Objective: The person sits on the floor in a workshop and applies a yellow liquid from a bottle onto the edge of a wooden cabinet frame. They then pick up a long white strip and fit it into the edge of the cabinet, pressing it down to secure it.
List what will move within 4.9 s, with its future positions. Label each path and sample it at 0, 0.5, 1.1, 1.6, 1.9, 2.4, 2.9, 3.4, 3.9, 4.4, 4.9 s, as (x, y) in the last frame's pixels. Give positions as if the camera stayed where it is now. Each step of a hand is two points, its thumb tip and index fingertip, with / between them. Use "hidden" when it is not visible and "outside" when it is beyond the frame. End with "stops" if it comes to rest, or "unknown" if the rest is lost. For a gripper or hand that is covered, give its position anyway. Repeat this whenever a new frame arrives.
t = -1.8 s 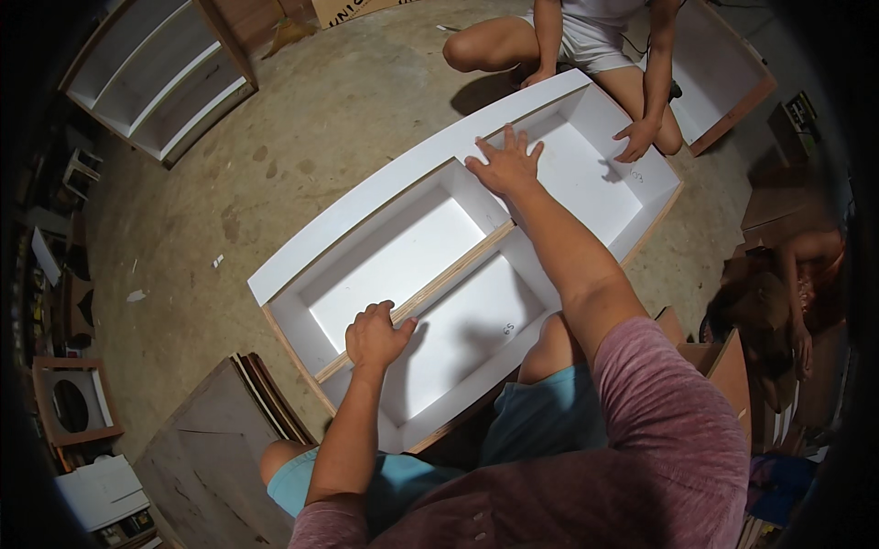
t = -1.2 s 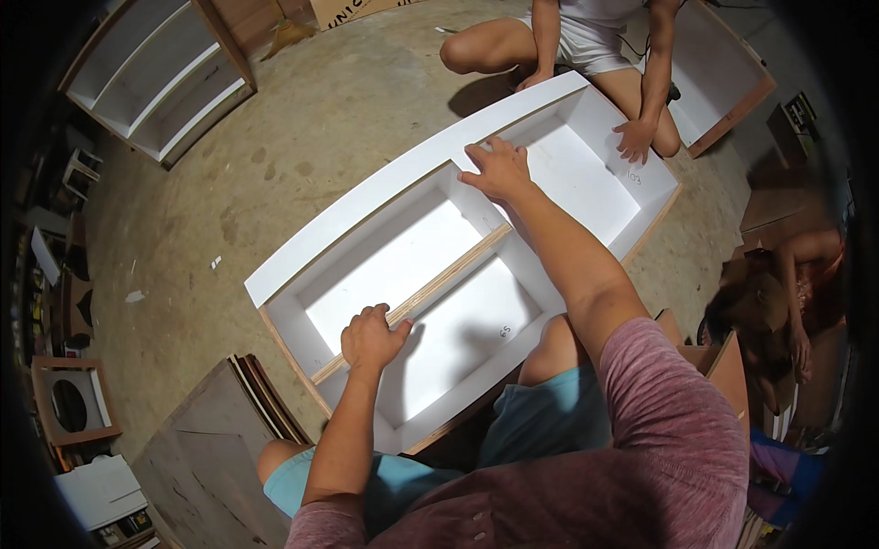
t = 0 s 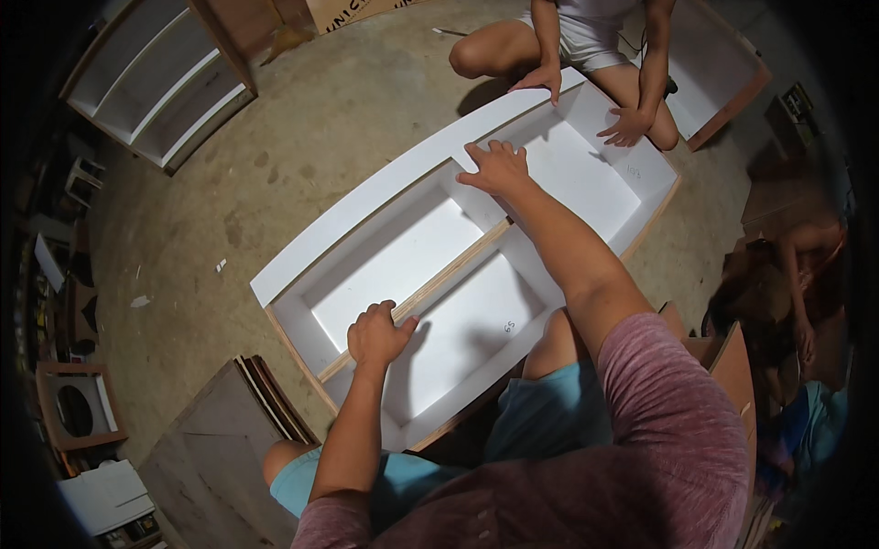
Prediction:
right hand: (462, 182)/(471, 149) (458, 191)/(462, 154) (460, 176)/(471, 147) (457, 177)/(469, 149) (467, 175)/(475, 154) (468, 176)/(473, 168) (461, 181)/(465, 153) (453, 179)/(462, 153) (456, 175)/(470, 149) stops

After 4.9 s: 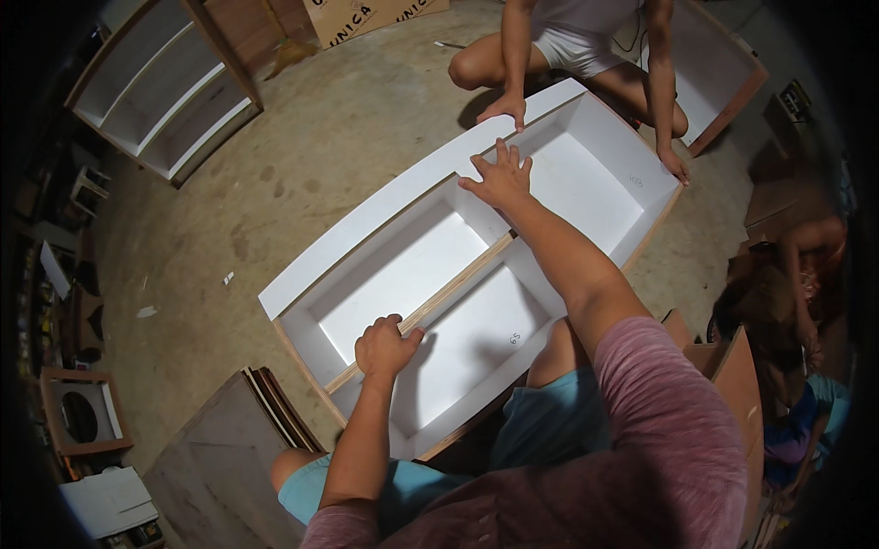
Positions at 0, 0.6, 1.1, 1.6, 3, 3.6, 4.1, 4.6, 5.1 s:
right hand: (460, 186)/(474, 161) (451, 197)/(458, 169) (450, 199)/(451, 165) (467, 189)/(473, 171) (513, 174)/(523, 153) (565, 289)/(572, 260) (588, 294)/(593, 279) (581, 300)/(588, 286) (577, 282)/(576, 255)

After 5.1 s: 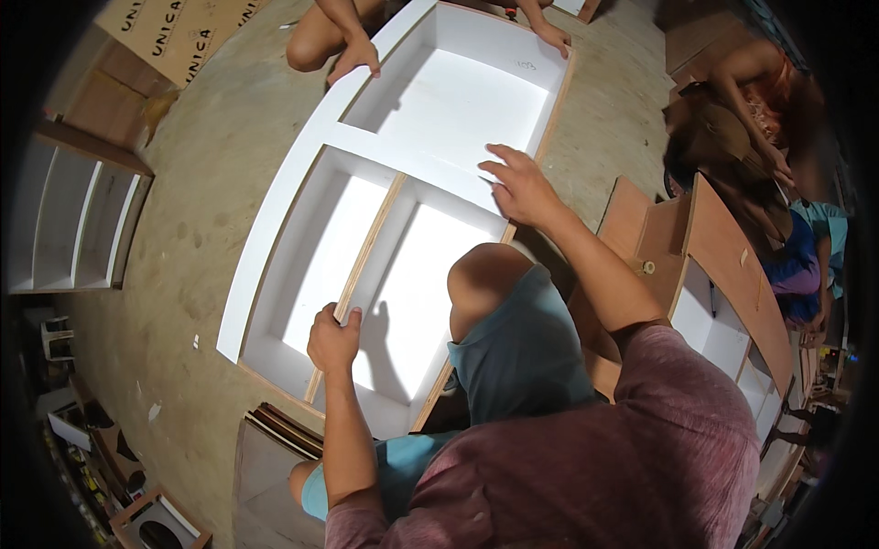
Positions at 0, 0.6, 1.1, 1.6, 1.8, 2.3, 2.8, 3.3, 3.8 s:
right hand: (493, 192)/(480, 166) (447, 226)/(425, 173) (406, 210)/(390, 156) (366, 187)/(357, 141) (352, 180)/(345, 136) (372, 180)/(361, 136) (466, 221)/(446, 171) (484, 207)/(475, 176) (484, 203)/(473, 177)

